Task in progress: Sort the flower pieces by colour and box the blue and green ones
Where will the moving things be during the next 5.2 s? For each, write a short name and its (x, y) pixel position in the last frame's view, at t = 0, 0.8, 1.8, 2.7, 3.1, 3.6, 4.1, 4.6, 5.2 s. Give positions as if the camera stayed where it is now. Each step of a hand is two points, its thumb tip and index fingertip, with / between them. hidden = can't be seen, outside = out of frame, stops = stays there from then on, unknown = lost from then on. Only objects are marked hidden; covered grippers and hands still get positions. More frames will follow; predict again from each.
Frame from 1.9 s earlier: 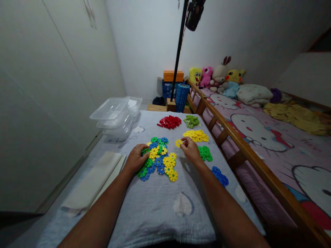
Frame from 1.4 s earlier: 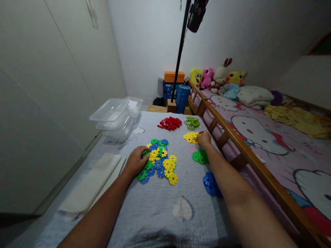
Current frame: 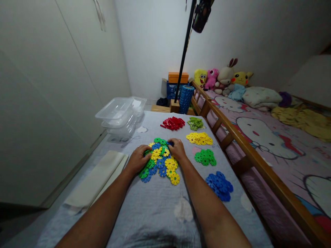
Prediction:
blue flower piece: (170, 143) (171, 141) (192, 151) (206, 181) (206, 181) hidden hidden hidden hidden
yellow flower piece: hidden hidden hidden hidden hidden (175, 166) (178, 164) (201, 139) hidden
right hand: (169, 146)/(166, 143) (173, 140)/(170, 140) (194, 149)/(194, 148) (203, 171)/(200, 171) (171, 176)/(172, 160) (171, 170)/(169, 163) (177, 163)/(174, 162) (202, 139)/(200, 140) unknown

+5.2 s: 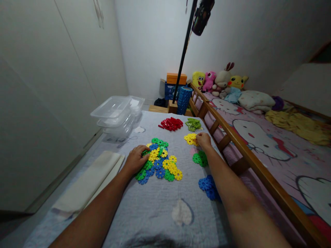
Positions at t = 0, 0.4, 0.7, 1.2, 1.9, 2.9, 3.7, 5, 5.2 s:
yellow flower piece: (164, 153) (164, 153) (164, 153) (171, 148) (205, 140) hidden hidden hidden hidden
left hand: (148, 155)/(150, 152) (149, 155)/(150, 152) (148, 155)/(150, 152) (148, 155)/(150, 151) (148, 155)/(150, 150) (150, 156)/(151, 150) (157, 167)/(156, 149) (161, 169)/(161, 151) (162, 171)/(162, 150)

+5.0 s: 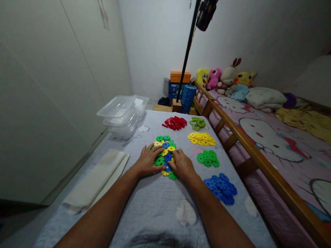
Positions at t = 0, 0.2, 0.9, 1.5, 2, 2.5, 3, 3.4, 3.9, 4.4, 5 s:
blue flower piece: (166, 145) (166, 145) (166, 145) (188, 149) (220, 174) (219, 181) (216, 182) hidden hidden hidden hidden
left hand: (164, 168)/(165, 150) (165, 170)/(165, 149) (163, 166)/(162, 148) (161, 158)/(161, 149) (161, 159)/(160, 149) (162, 170)/(159, 150) (163, 173)/(160, 150) (164, 171)/(162, 149) (164, 176)/(162, 149) (164, 174)/(160, 148) (164, 173)/(158, 145)
right hand: (169, 162)/(171, 155) (168, 161)/(169, 154) (168, 157)/(166, 156) (192, 147)/(190, 148) (221, 170)/(220, 171) (222, 177)/(221, 179) (214, 174)/(212, 174) (183, 179)/(182, 161) (173, 167)/(169, 157) (165, 141)/(167, 134) (172, 142)/(167, 141)

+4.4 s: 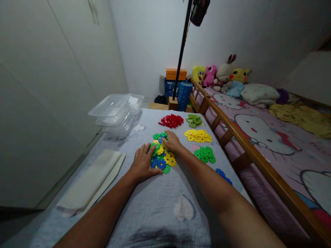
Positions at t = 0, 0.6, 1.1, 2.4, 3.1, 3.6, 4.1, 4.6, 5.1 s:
yellow flower piece: hidden (172, 158) (172, 159) (203, 134) hidden hidden hidden hidden hidden
yellow flower piece: hidden (170, 145) (170, 145) (170, 145) (171, 145) (194, 134) (209, 137) stops
left hand: (161, 172)/(156, 146) (161, 171)/(155, 144) (161, 171)/(157, 147) (159, 160)/(156, 146) (158, 158)/(156, 147) stops
right hand: (162, 139)/(164, 132) (168, 140)/(164, 139) (175, 164)/(174, 158) (203, 131)/(202, 132) (173, 148)/(170, 144) (196, 135)/(196, 133) (209, 131)/(211, 132) (208, 133)/(208, 133) (174, 163)/(173, 154)

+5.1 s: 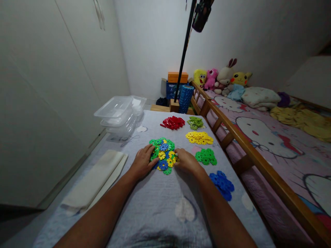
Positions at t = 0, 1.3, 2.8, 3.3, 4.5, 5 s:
yellow flower piece: (175, 159) (199, 136) hidden hidden hidden hidden
green flower piece: hidden (176, 157) (175, 154) (203, 147) (211, 154) (214, 157)
right hand: (175, 164)/(174, 155) (197, 135)/(199, 133) (177, 155)/(174, 152) (203, 145)/(204, 144) (212, 158)/(215, 154) (217, 158)/(217, 155)

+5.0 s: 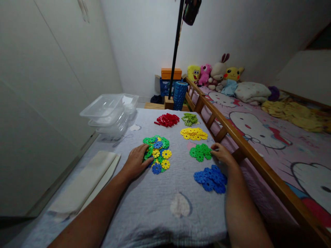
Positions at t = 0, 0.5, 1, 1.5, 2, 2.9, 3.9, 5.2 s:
yellow flower piece: (167, 154) (167, 154) (165, 154) (175, 139) (190, 133) hidden hidden hidden
blue flower piece: hidden hidden hidden (164, 156) (164, 156) (164, 156) (159, 149) (191, 155)
left hand: (152, 158)/(150, 147) (152, 158)/(150, 146) (152, 158)/(150, 146) (152, 158)/(150, 147) (152, 158)/(150, 146) (156, 174)/(151, 147) (155, 166)/(153, 146) (155, 166)/(152, 146)
right hand: (211, 152)/(211, 150) (185, 152)/(183, 150) (169, 157)/(166, 153) (180, 140)/(178, 143) (191, 136)/(189, 138) (164, 149)/(162, 141) (162, 152)/(158, 148) (190, 152)/(189, 153)

